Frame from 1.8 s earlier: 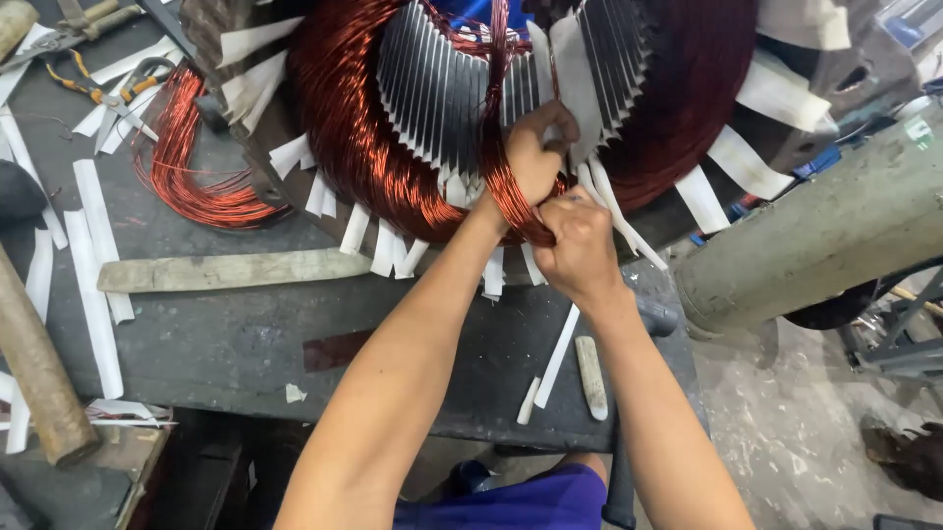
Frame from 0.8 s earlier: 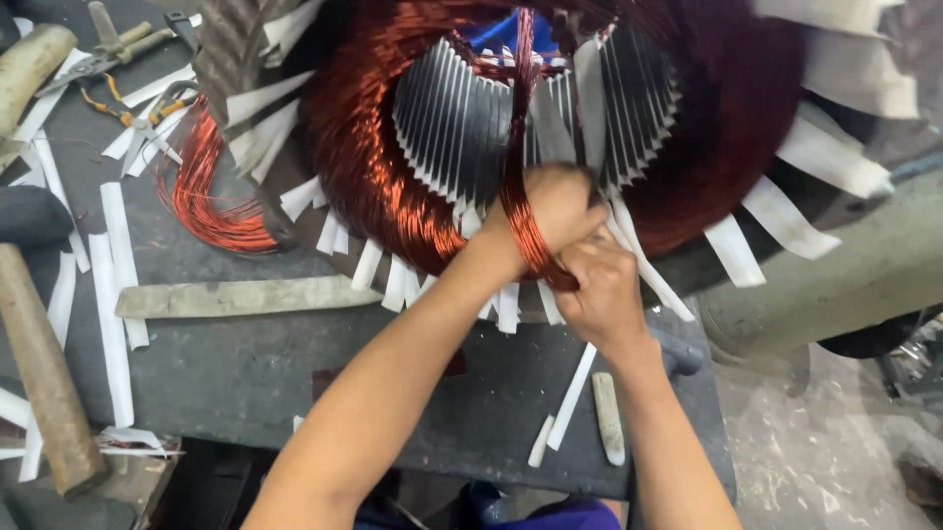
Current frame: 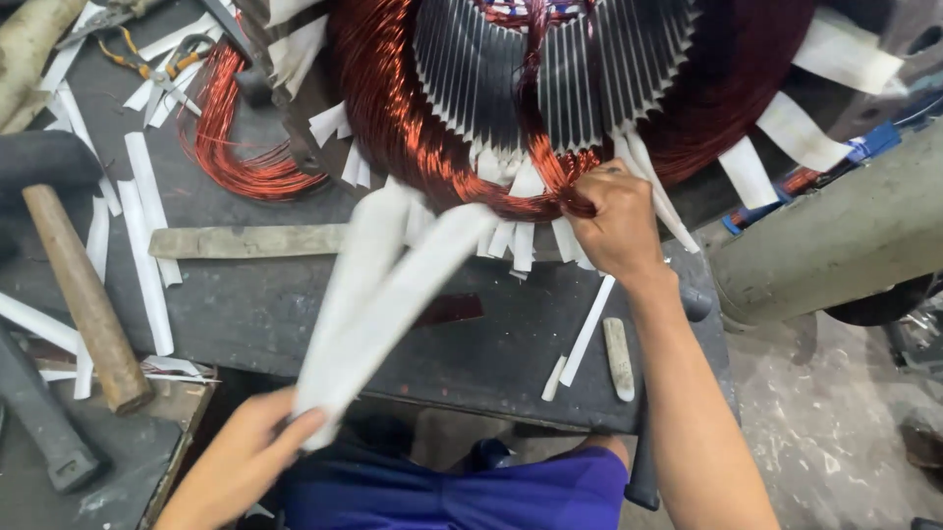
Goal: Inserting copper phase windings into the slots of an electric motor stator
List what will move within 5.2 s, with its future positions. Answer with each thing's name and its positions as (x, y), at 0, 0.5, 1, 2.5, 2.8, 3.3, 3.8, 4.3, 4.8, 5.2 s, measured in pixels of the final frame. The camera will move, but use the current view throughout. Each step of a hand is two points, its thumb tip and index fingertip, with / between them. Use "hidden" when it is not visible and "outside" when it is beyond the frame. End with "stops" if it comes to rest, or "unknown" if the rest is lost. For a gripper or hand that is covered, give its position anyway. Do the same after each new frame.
copper wire coil with tied strands: (535, 132) (521, 140) (519, 148) (510, 165) (511, 168) (514, 164) (523, 153) (535, 158) (532, 169) (528, 171)
wide white guide strip: (358, 280) (243, 283) (406, 295) (370, 288) stops
wide white folded guide strip: (405, 309) (323, 309) (461, 316) (446, 308) stops
short white slot wedge: (554, 377) (554, 377) (554, 377) (554, 377) (554, 377) (597, 355) (662, 151) (625, 154) stops
left hand: (326, 412)/(328, 428) (275, 381)/(270, 350) (389, 349)/(390, 322) (573, 207)/(613, 154) (581, 217)/(599, 156) (601, 235)/(601, 162) (615, 179)/(601, 156) (596, 194)/(595, 170) (593, 210)/(596, 173) (596, 214)/(597, 174)
right hand: (570, 194)/(593, 225) (571, 188)/(588, 222) (572, 190)/(590, 224) (593, 243)/(603, 210) (592, 375)/(575, 361) (588, 359)/(576, 361) (624, 139)/(632, 124) (606, 149)/(617, 146) (610, 152)/(626, 159) (608, 150)/(622, 153)

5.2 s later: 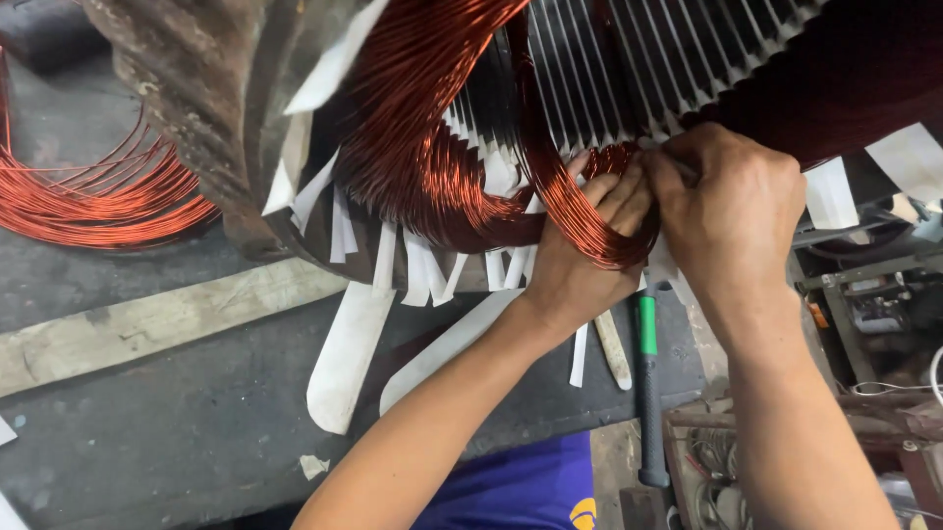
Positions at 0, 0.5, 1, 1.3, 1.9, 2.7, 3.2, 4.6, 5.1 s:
copper wire coil with tied strands: (550, 177) (550, 179) (551, 185) (549, 191) (548, 202) (558, 193) (558, 201) (551, 201) (547, 203)
left hand: (644, 233)/(653, 188) (650, 241)/(653, 199) (632, 240)/(649, 185) (634, 251)/(653, 191) (647, 268)/(654, 198) (660, 262)/(654, 195) (664, 268)/(655, 196) (662, 266)/(658, 205) (658, 258)/(660, 208)
right hand: (656, 152)/(672, 156) (648, 153)/(657, 154) (636, 137)/(665, 160) (651, 151)/(660, 157) (644, 146)/(656, 162) (639, 154)/(639, 136) (637, 145)/(663, 155) (639, 141)/(657, 155) (684, 206)/(649, 180)

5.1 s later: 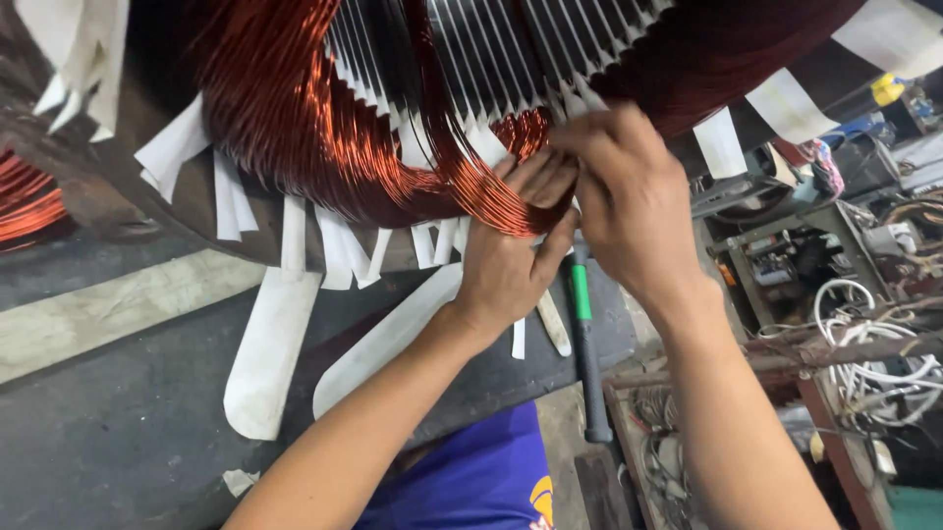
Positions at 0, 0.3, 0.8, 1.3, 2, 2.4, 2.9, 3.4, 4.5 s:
copper wire coil with tied strands: (463, 169) (465, 166) (463, 138) (461, 136) (449, 140) (448, 143) (451, 142) (449, 132) (459, 147)
left hand: (574, 215)/(572, 165) (560, 206)/(561, 172) (528, 120)/(511, 105) (442, 62)/(483, 93) (437, 64)/(464, 90) (437, 69)/(471, 91) (436, 78)/(474, 86) (442, 72)/(465, 52) (445, 83)/(477, 77)
right hand: (593, 160)/(558, 136) (569, 211)/(551, 160) (524, 216)/(544, 195) (515, 197)/(546, 221) (511, 212)/(532, 230) (525, 230)/(532, 230) (526, 230)/(529, 222) (517, 218)/(527, 218) (519, 227)/(526, 224)

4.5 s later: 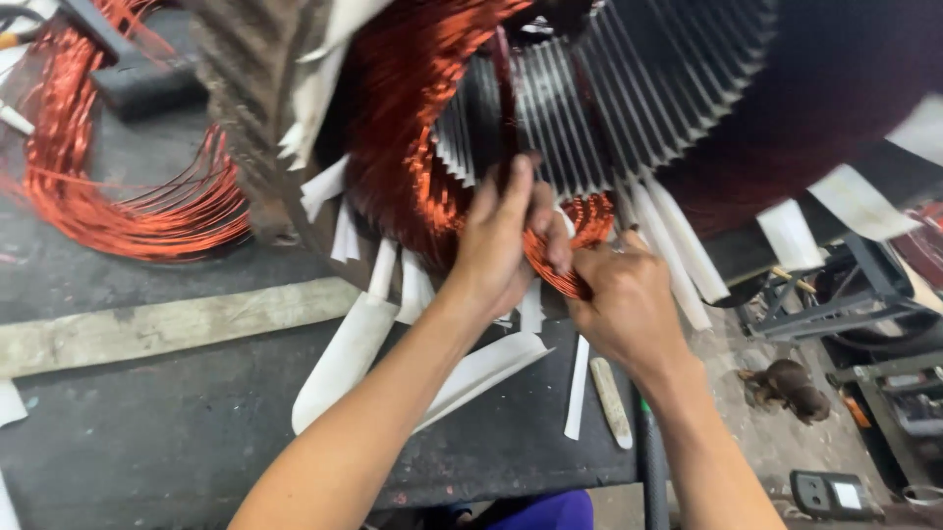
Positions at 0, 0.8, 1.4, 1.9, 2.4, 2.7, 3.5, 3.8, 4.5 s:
left hand: (513, 160)/(543, 158) (507, 152)/(547, 171) (519, 156)/(550, 172) (527, 162)/(548, 175) (518, 159)/(544, 175) (527, 162)/(546, 181) (539, 171)/(546, 191) (536, 178)/(540, 195) (540, 178)/(545, 182)

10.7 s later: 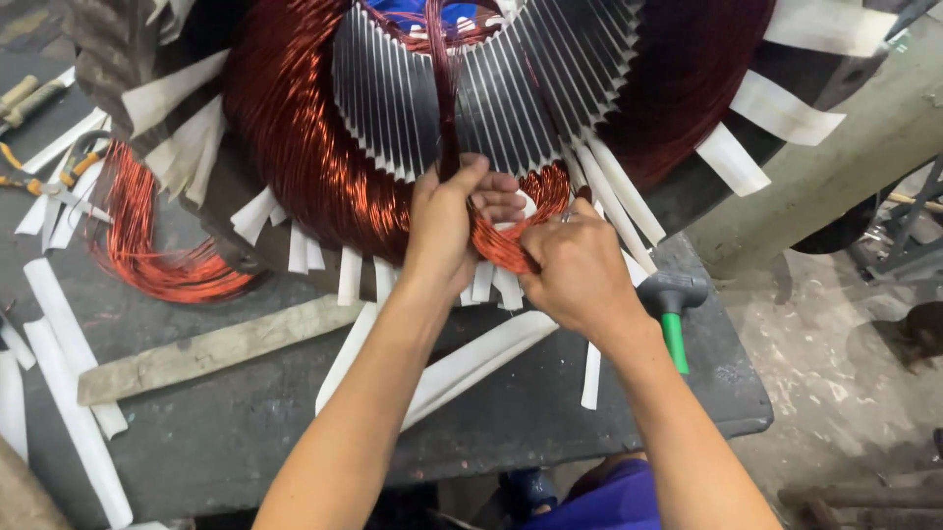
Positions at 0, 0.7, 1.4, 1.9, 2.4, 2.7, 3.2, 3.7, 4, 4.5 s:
copper wire coil with tied strands: (464, 194) (443, 191) (444, 193) (448, 179) stops
left hand: (480, 158)/(484, 162) (467, 189)/(468, 179) (501, 229)/(472, 205) (480, 213)/(485, 190) (485, 219)/(491, 201) (476, 212)/(485, 200) (478, 218)/(484, 207) stops
right hand: (526, 270)/(539, 265) (522, 285)/(535, 276) (512, 217)/(505, 213) (517, 213)/(507, 197) (501, 219)/(504, 204) (517, 234)/(506, 222) (511, 220)/(506, 220) stops

